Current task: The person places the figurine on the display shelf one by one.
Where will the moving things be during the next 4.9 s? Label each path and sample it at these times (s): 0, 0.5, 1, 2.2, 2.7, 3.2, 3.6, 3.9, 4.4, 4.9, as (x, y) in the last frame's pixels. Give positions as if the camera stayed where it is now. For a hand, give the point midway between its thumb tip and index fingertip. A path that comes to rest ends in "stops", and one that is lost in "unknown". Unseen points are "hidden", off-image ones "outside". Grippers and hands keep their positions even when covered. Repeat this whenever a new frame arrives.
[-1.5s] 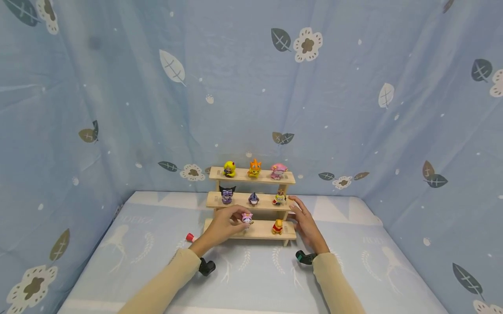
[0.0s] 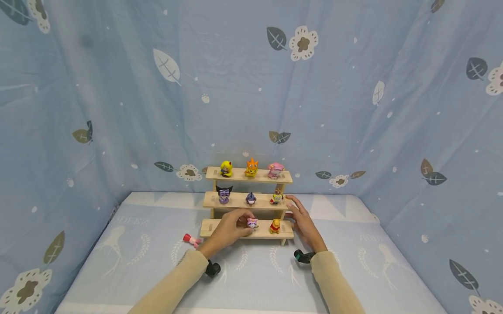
small red and pink figurine: (190, 240) (190, 240) (190, 240) (190, 240) (190, 240) (190, 242) (186, 246) (184, 240) (180, 230) (178, 226)
left hand: (251, 226) (236, 223) (213, 221) (176, 229) (183, 238) (189, 244) (184, 246) (183, 238) (182, 223) (182, 224)

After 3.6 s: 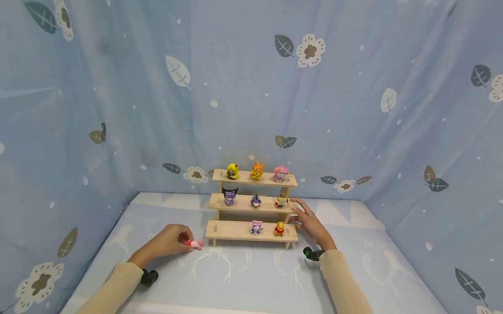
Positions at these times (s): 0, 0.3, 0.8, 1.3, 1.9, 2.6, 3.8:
small red and pink figurine: (193, 244) (191, 239) (188, 229) (186, 224) (193, 223) (201, 223) (226, 226)
left hand: (190, 246) (189, 238) (189, 223) (189, 223) (195, 222) (202, 222) (227, 224)

